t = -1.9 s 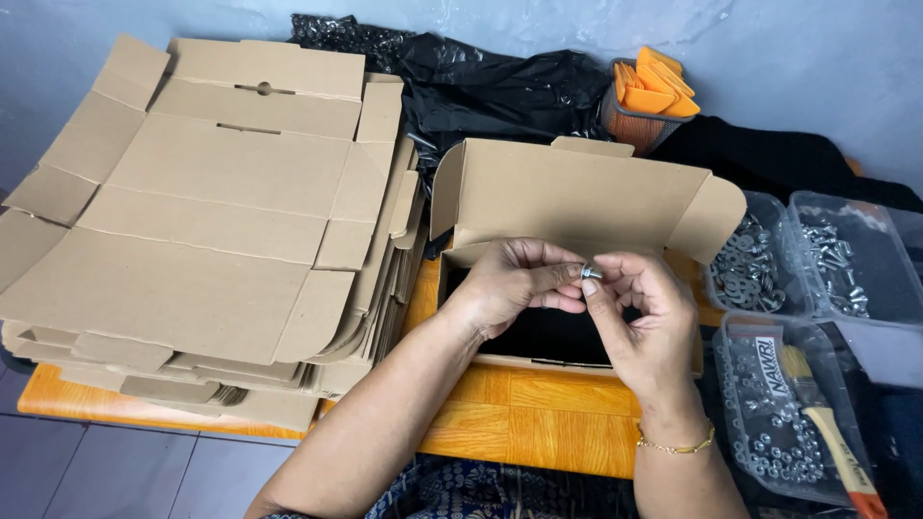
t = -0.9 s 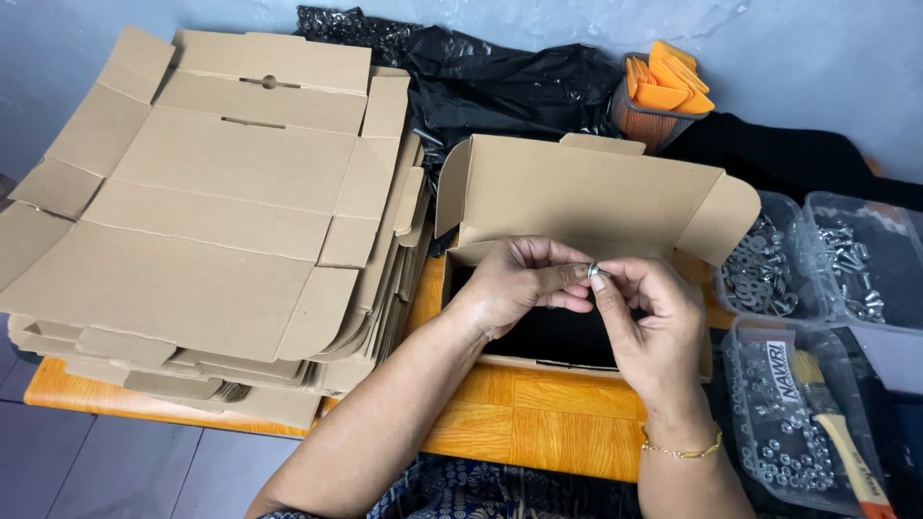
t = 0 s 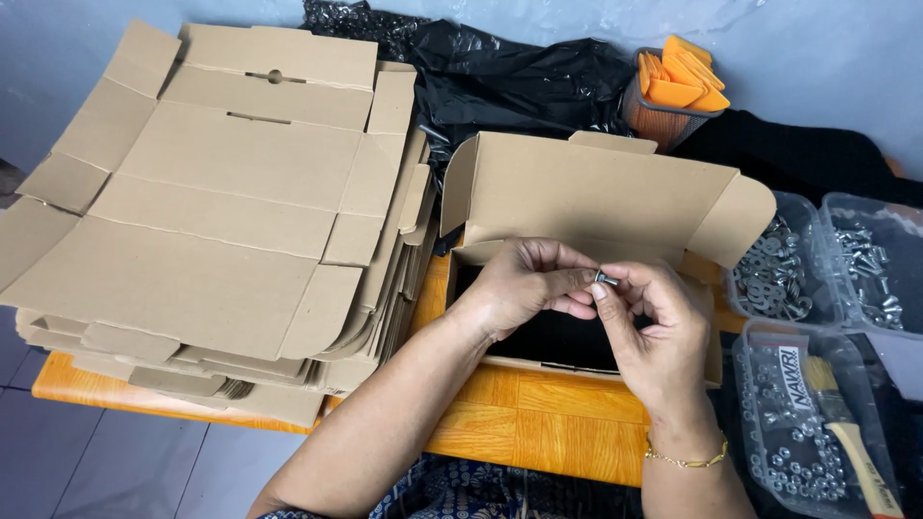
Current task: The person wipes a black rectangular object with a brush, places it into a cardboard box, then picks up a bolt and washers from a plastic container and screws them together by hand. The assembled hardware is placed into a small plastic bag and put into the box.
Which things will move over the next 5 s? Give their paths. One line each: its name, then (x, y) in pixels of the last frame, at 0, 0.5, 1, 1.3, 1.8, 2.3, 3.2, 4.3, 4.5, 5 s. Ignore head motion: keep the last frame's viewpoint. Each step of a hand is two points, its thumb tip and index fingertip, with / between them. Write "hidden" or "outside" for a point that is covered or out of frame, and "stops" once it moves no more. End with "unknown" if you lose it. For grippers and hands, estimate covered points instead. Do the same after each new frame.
right hand: (599, 279)/(608, 259) (608, 274)/(610, 272) (601, 273)/(604, 266) (603, 275)/(603, 271) (605, 278)/(603, 286) (604, 275)/(604, 271) stops

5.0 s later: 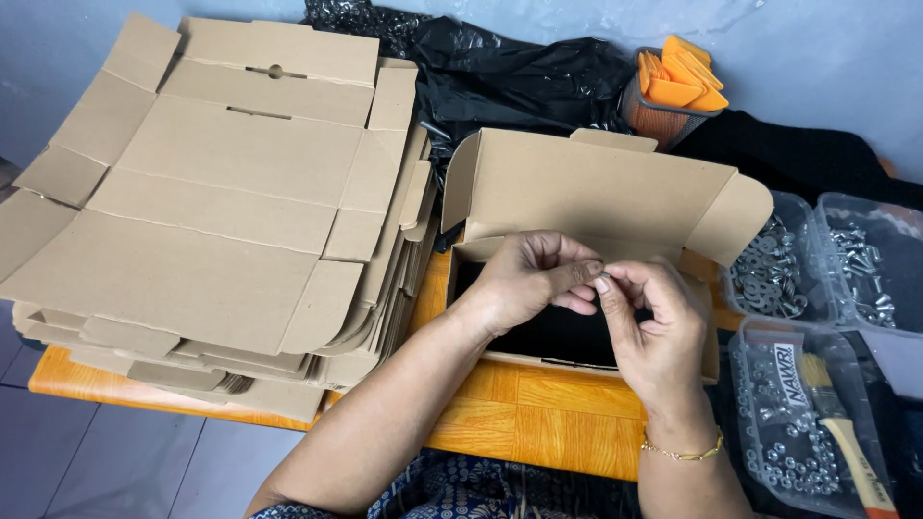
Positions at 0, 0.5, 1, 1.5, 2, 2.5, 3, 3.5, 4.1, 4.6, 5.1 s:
metal bolt with washer and nut: (603, 272) (660, 278) (626, 287) (598, 295) (576, 301) (574, 306) (574, 306) (574, 306) hidden hidden hidden
left hand: (603, 270)/(603, 264) (584, 293)/(565, 284) (548, 311)/(555, 308) (543, 305)/(558, 304) (545, 309)/(560, 302) (573, 323)/(558, 296) (563, 318)/(545, 302) (569, 316)/(555, 292) (616, 298)/(603, 293) (608, 268)/(607, 266) (622, 285)/(610, 284)
right hand: (599, 272)/(604, 266) (655, 282)/(668, 278) (598, 301)/(598, 293) (578, 306)/(579, 297) (579, 311)/(573, 294) (605, 356)/(617, 331) (599, 372)/(605, 368) (642, 357)/(651, 338) (663, 336)/(657, 335) (655, 347)/(677, 366) (708, 339)/(707, 326)

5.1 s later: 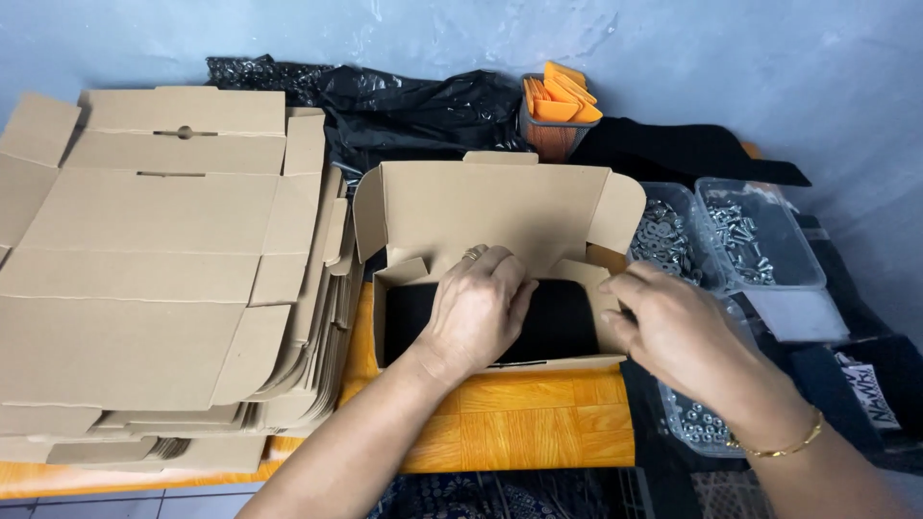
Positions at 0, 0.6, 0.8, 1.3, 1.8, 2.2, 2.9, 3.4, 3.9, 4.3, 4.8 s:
small clear zip bag: hidden hidden hidden hidden hidden hidden hidden (771, 311) (780, 305) (729, 246) (558, 288)
left hand: (530, 284)/(519, 285) (530, 274)/(516, 282) (519, 269)/(526, 268) (542, 277)/(521, 278) (508, 265)/(518, 260) (507, 310)/(496, 302) (521, 301)/(510, 289) (520, 304)/(507, 292) (521, 302)/(506, 294) (546, 281)/(533, 276) (546, 293)/(538, 306)
right hand: (612, 320)/(611, 308) (626, 301)/(619, 294) (618, 300)/(611, 294) (598, 305)/(602, 299) (612, 308)/(607, 303) (604, 304)/(597, 293) (779, 302)/(798, 318) (769, 328)/(772, 324) (803, 294)/(799, 302) (777, 268)/(784, 253) (602, 283)/(602, 280)

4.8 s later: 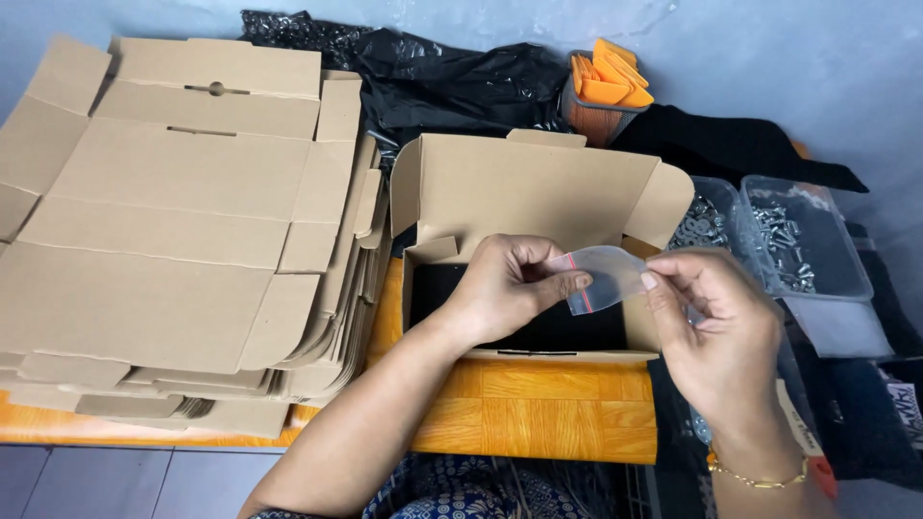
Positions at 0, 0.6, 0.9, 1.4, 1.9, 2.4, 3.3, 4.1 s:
small clear zip bag: (603, 277) (555, 263) (548, 266) (539, 258) (538, 241) (514, 279) (535, 254) (530, 258)
left hand: (588, 280)/(578, 293) (575, 264)/(554, 272) (565, 260)/(547, 277) (527, 261)/(517, 265) (540, 281)/(530, 228) (539, 248)/(533, 266) (531, 245)/(518, 256) (535, 312)/(517, 251)
right hand: (652, 275)/(652, 271) (545, 284)/(562, 254) (559, 261)/(551, 265) (538, 249)/(541, 250) (546, 238)/(564, 237) (542, 262)/(545, 255) (547, 267)/(548, 270) (525, 269)/(536, 290)

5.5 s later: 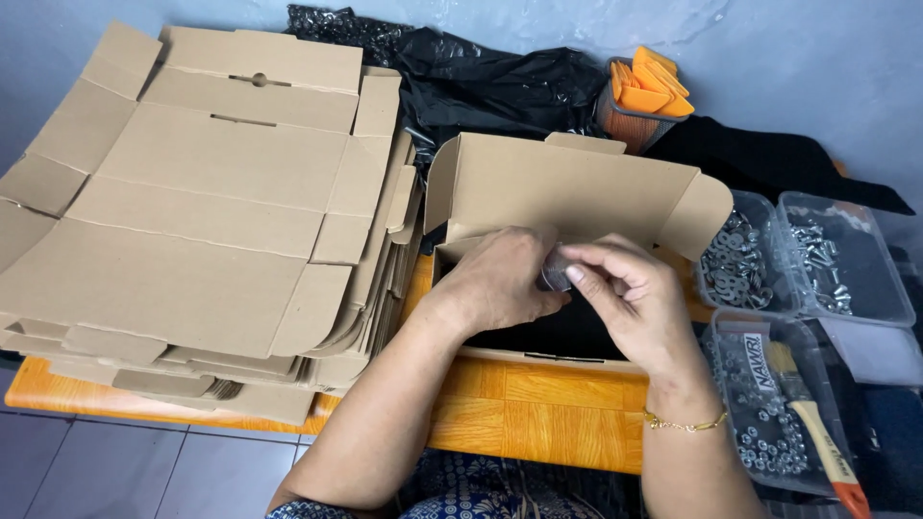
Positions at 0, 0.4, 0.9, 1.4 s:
metal bolt with washer and nut: hidden (539, 299) (579, 254) hidden
small clear zip bag: (557, 268) (539, 251) (552, 261) (551, 260)
left hand: (559, 301)/(546, 271) (546, 280)/(535, 253) (554, 293)/(545, 268) (559, 289)/(556, 262)
right hand: (566, 264)/(553, 249) (542, 310)/(538, 297) (586, 262)/(581, 242) (560, 280)/(547, 268)

